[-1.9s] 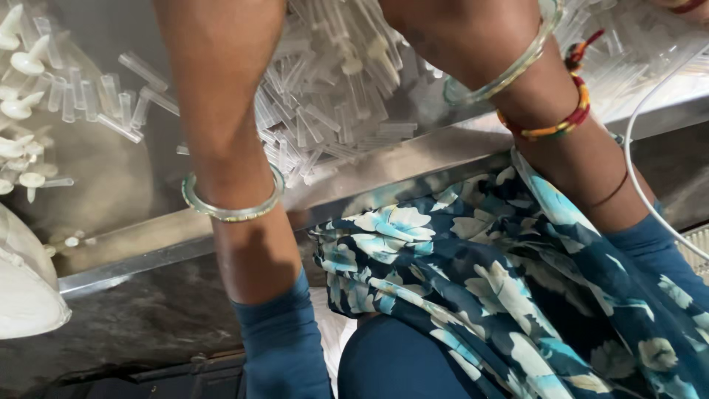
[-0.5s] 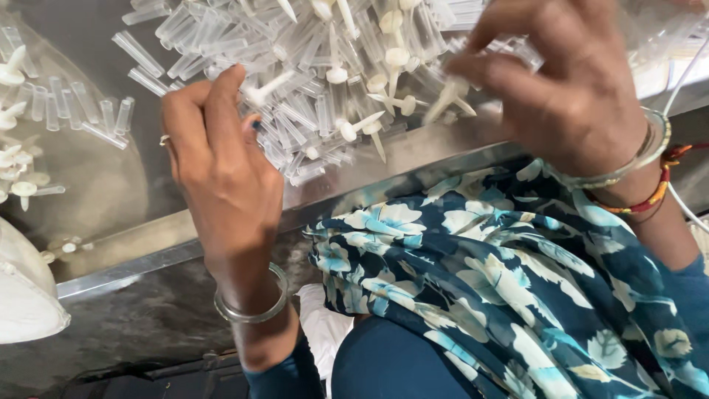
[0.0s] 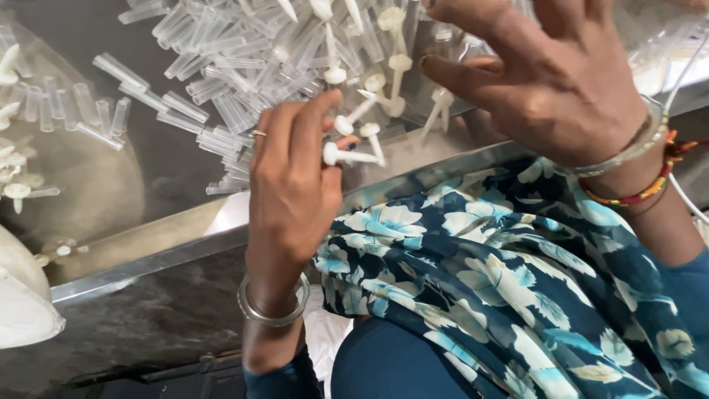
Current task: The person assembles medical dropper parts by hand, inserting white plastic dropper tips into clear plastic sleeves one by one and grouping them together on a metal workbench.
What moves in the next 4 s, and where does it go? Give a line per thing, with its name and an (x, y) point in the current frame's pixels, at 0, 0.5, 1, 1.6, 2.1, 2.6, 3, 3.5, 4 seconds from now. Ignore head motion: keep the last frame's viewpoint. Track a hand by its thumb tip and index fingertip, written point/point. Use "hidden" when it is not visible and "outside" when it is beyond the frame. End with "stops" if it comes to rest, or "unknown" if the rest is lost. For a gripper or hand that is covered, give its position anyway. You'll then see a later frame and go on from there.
bunch of white plastic dropper tips: (346, 139) (352, 103) (343, 174) (298, 156) (352, 100) (307, 117) (377, 121) (403, 110) (467, 54)
left hand: (325, 159)/(336, 93) (417, 122)/(365, 75) (351, 150)/(348, 138) (365, 127)/(345, 94) (335, 101)/(327, 83) (343, 121)/(318, 86) (431, 126)/(370, 75) (371, 80)/(391, 58) (422, 30)/outside
right hand: (483, 77)/(456, 69) (391, 153)/(393, 102) (485, 55)/(465, 33) (517, 50)/(484, 15) (477, 77)/(440, 31) (472, 120)/(443, 49) (450, 149)/(430, 117) (468, 124)/(442, 87) (469, 124)/(447, 90)

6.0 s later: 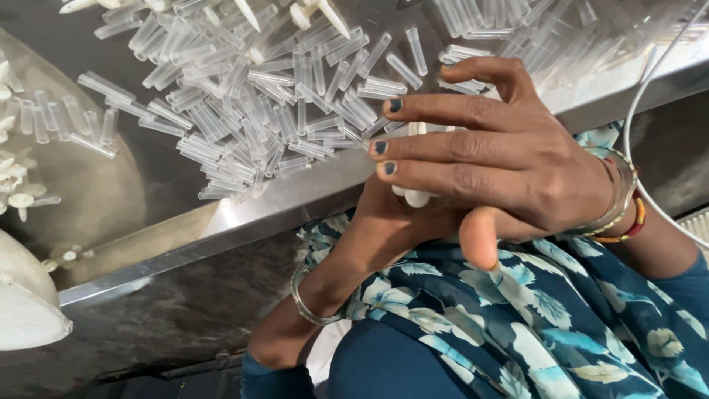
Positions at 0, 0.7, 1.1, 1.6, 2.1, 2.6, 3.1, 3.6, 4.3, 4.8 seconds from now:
bunch of white plastic dropper tips: (417, 164) (410, 188) (405, 209) (368, 220) (368, 222) (377, 226) (391, 226) (383, 222) stops
clear plastic sleeve: hidden hidden hidden hidden hidden hidden (436, 222) (422, 225) (429, 222) (425, 229)
left hand: (447, 201)/(460, 149) (437, 219)/(416, 151) (435, 233)/(427, 195) (409, 239)/(380, 194) (405, 238)/(378, 193) (413, 241)/(384, 194) (418, 242)/(403, 196) (417, 242)/(392, 193) stops
right hand: (454, 252)/(396, 180) (474, 204)/(469, 161) (461, 208)/(452, 174) (458, 108)/(463, 93) (449, 113)/(458, 99) (496, 216)/(486, 203) (472, 230)/(482, 219) (492, 217)/(480, 193) (461, 120)/(481, 103) (474, 194)/(467, 184)

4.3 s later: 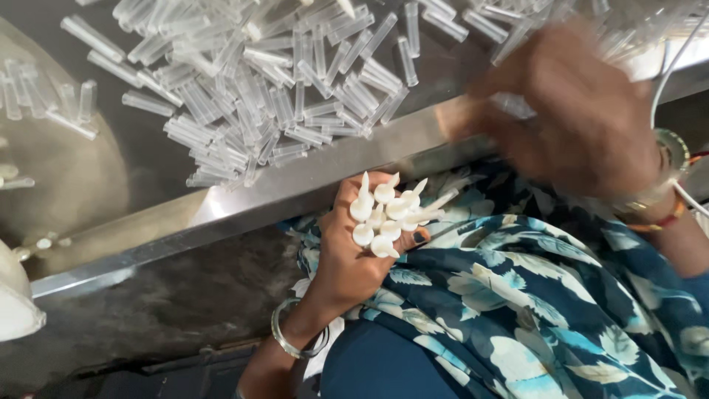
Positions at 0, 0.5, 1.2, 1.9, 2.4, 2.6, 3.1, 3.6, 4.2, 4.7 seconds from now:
bunch of white plastic dropper tips: (387, 217) (382, 220) (385, 221) (407, 222) (387, 220) (392, 224) (414, 232) (393, 226) (421, 238) (393, 226)
clear plastic sleeve: (430, 216) (426, 223) (429, 227) (430, 225) (430, 223) (436, 230) (453, 236) hidden hidden hidden
clear plastic sleeve: hidden (441, 181) (427, 192) (425, 192) (424, 191) (430, 198) hidden hidden hidden hidden
left hand: (414, 230)/(393, 185) (416, 233)/(391, 185) (424, 239)/(399, 187) (404, 243)/(405, 189) (408, 234)/(392, 185) (410, 238)/(393, 187) (410, 239)/(406, 187) (415, 241)/(399, 188) (388, 250)/(393, 147) (418, 244)/(367, 138)
right hand: (466, 109)/(487, 90) (480, 187)/(473, 176) (465, 65)/(438, 50) (461, 248)/(462, 229) (433, 110)/(407, 93) (448, 151)/(419, 128) (463, 217)/(437, 193) (419, 71)/(382, 50) (446, 228)/(411, 208) (466, 74)/(438, 58)

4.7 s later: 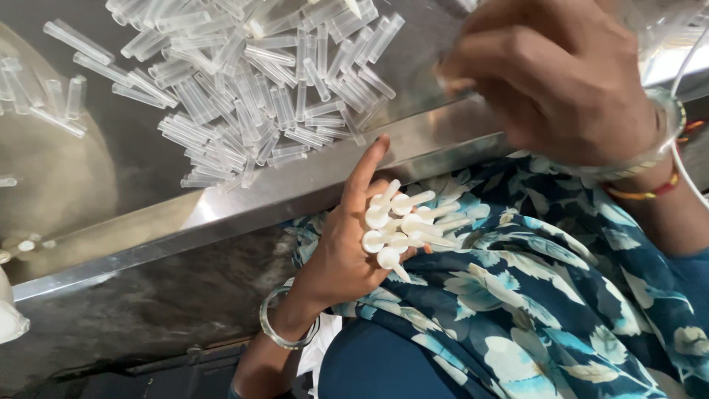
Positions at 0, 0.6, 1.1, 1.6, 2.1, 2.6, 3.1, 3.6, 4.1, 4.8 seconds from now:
bunch of white plastic dropper tips: (399, 225) (425, 240) (407, 225) (388, 190) (395, 158) (399, 140) (407, 140) (394, 129) (407, 124) (400, 125)
left hand: (421, 244)/(377, 135) (415, 239)/(406, 142) (430, 237)/(379, 132) (416, 211)/(365, 107) (435, 183)/(351, 77) (442, 164)/(355, 63) (451, 165)/(360, 56) (446, 164)/(372, 58) (458, 152)/(375, 39) (439, 154)/(372, 55)
right hand: (479, 76)/(452, 59) (459, 242)/(436, 214) (452, 155)/(444, 137) (484, 255)/(476, 229) (462, 222)/(462, 213) (481, 204)/(488, 191) (483, 194)/(489, 176) (488, 187)/(512, 180) (486, 175)/(505, 171) (476, 161)/(485, 153)

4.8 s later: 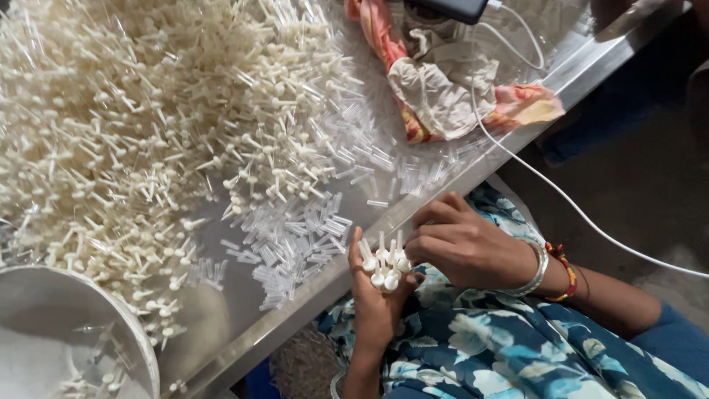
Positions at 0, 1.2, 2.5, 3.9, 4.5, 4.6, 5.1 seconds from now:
bunch of white plastic dropper tips: (384, 264) (393, 281) (389, 286) (387, 289) (392, 289) (393, 290) (383, 296)
clear plastic sleeve: hidden hidden (390, 293) (411, 306) (421, 307) (422, 309) (400, 321)
left hand: (413, 273)/(358, 233) (408, 284)/(352, 238) (396, 305)/(341, 253) (399, 306)/(341, 256) (408, 304)/(346, 253) (402, 308)/(343, 255) (400, 306)/(338, 258)
right hand: (417, 262)/(415, 255) (425, 291)/(417, 285) (410, 295)/(406, 279) (406, 266)/(399, 259) (410, 306)/(390, 288) (416, 304)/(399, 283) (396, 218)/(390, 213)

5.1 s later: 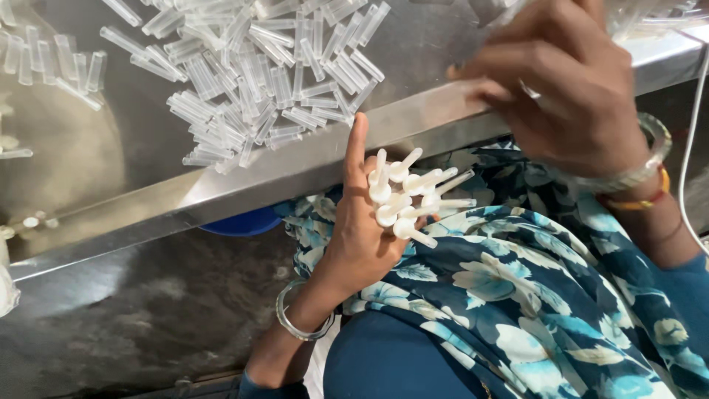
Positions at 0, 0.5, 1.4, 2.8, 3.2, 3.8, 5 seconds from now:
bunch of white plastic dropper tips: (407, 197) (414, 204) outside hidden hidden hidden hidden
clear plastic sleeve: (423, 238) (447, 247) hidden hidden hidden hidden hidden
left hand: (420, 212)/(353, 123) (424, 212)/(362, 125) (246, 170)/(219, 141) unknown
right hand: (480, 84)/(474, 68) (452, 216)/(435, 199) (455, 139)/(468, 111) (407, 117)/(415, 106) (404, 111)/(416, 98) (486, 26)/outside (465, 51)/(471, 16)

